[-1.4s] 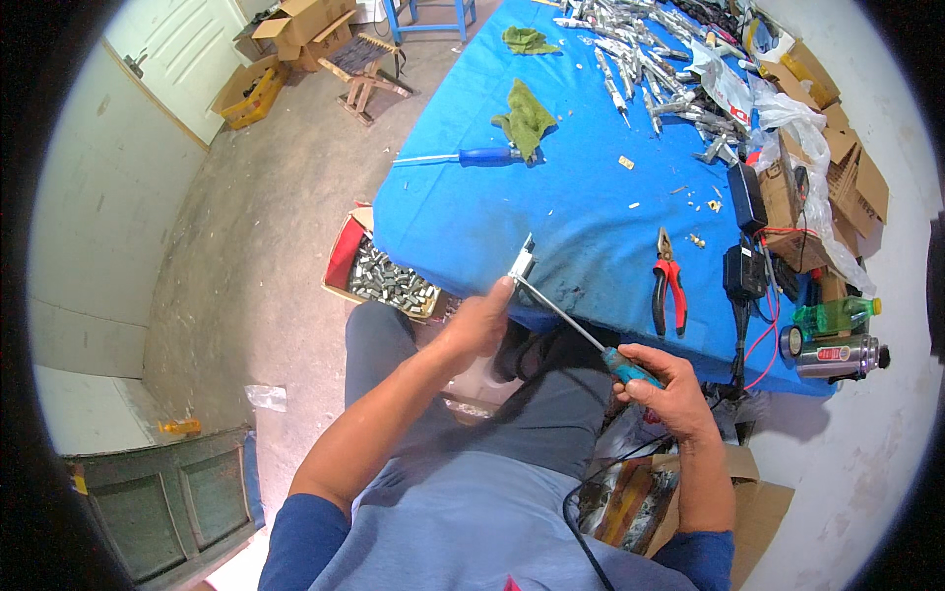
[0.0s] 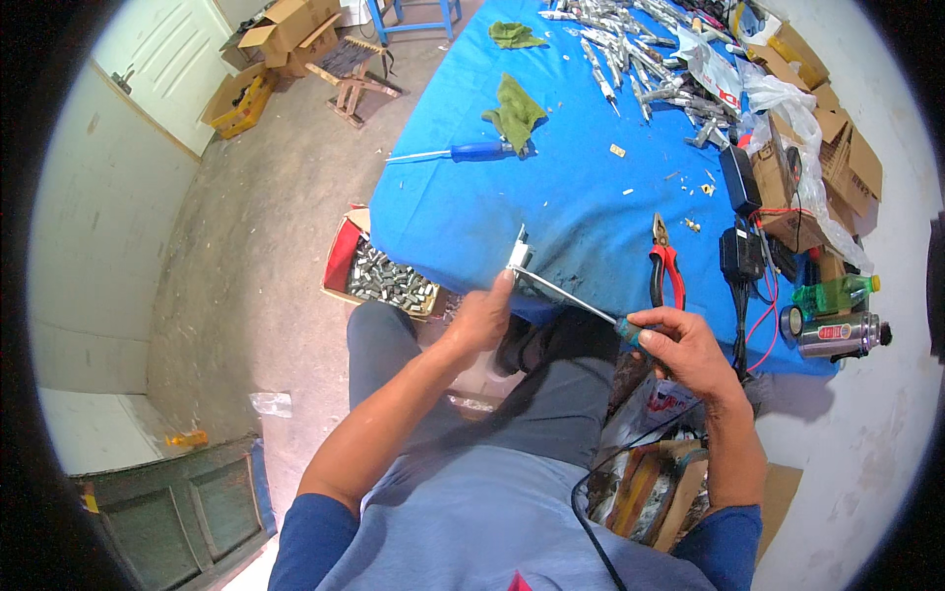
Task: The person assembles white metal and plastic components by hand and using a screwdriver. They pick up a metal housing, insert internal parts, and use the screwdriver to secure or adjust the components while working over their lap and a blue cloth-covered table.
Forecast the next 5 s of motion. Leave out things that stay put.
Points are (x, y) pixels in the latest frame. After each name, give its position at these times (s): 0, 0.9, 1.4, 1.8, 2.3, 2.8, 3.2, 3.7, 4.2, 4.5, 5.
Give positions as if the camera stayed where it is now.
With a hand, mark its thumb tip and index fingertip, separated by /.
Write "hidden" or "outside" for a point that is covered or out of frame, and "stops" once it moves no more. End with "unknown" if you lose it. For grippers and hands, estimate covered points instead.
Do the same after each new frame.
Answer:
teal-handled screwdriver: (596, 312) (591, 326) (580, 326) (589, 330) (581, 328) (577, 333) (585, 336) (570, 328) (578, 332) stops
right hand: (643, 337)/(631, 326) (633, 362)/(623, 339) (615, 366)/(612, 340) (625, 365)/(620, 341) (616, 370)/(609, 344) (607, 378)/(605, 350) (621, 378)/(612, 346) (600, 379)/(596, 349) (613, 366)/(604, 343) (613, 365)/(610, 334) (608, 363)/(601, 337)

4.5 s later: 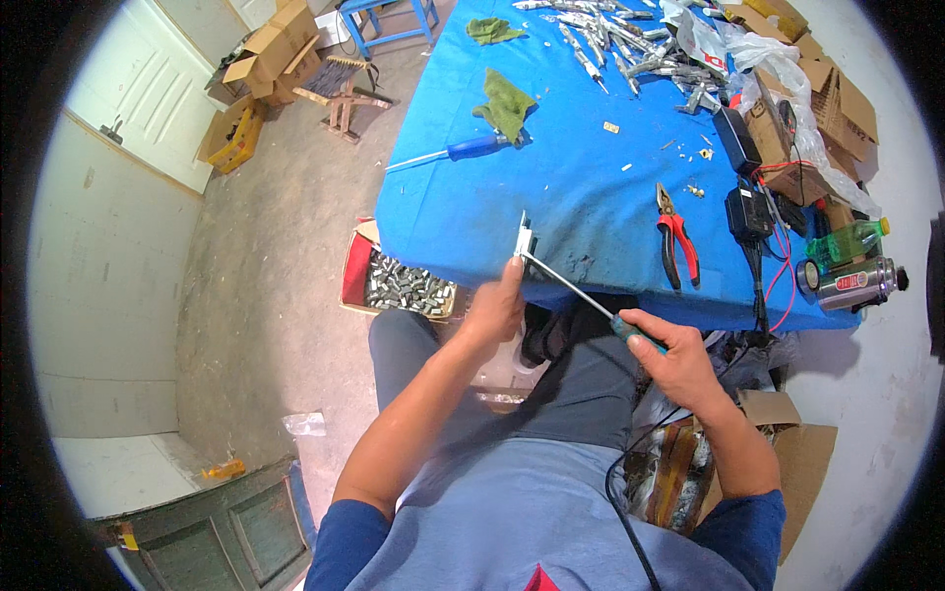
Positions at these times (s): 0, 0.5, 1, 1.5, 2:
teal-handled screwdriver: (596, 304) (596, 305) (603, 304) (603, 313) (602, 323)
right hand: (634, 339)/(626, 309) (628, 337)/(618, 313) (641, 345)/(629, 315) (643, 355)/(634, 323) (642, 362)/(628, 330)

